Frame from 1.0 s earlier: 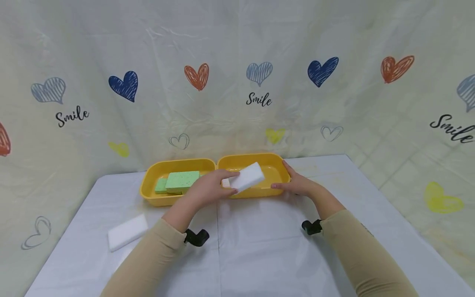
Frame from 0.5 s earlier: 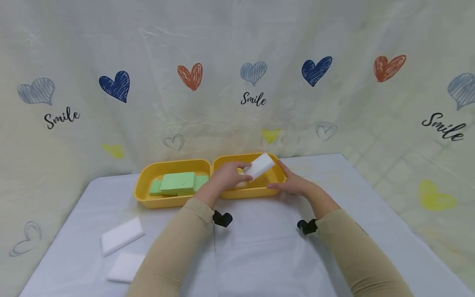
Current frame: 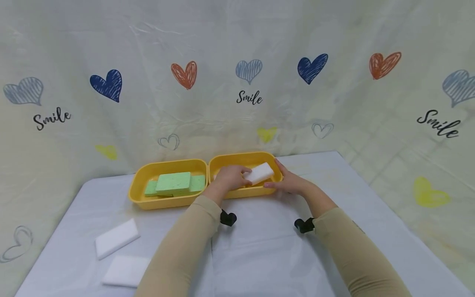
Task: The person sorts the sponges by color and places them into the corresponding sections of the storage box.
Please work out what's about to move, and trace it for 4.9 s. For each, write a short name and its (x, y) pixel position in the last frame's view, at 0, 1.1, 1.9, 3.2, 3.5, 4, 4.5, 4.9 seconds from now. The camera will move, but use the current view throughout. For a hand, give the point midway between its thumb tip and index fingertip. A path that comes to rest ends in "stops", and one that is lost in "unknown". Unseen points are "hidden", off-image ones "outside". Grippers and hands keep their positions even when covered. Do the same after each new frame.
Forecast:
white sponge: (117, 238) (117, 238) (117, 238) (117, 238) (117, 237) (114, 226) (140, 201) (179, 183)
left hand: (258, 178) (256, 172) (198, 184) (128, 234) (126, 236) (123, 227) (149, 202) (188, 184)

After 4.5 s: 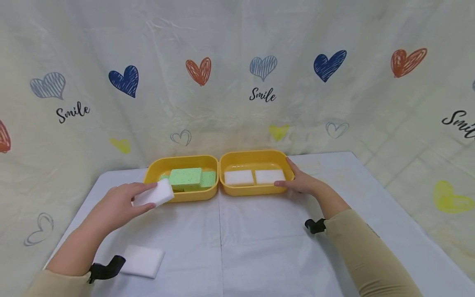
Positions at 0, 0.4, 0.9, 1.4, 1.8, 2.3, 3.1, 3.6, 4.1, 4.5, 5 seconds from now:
white sponge: (154, 195) (191, 179) (228, 164) (241, 170) (238, 172) stops
left hand: (162, 197) (200, 180) (236, 165) (250, 170) (248, 173) (245, 170) (212, 190) (177, 217) (157, 254) (154, 266) (154, 257)

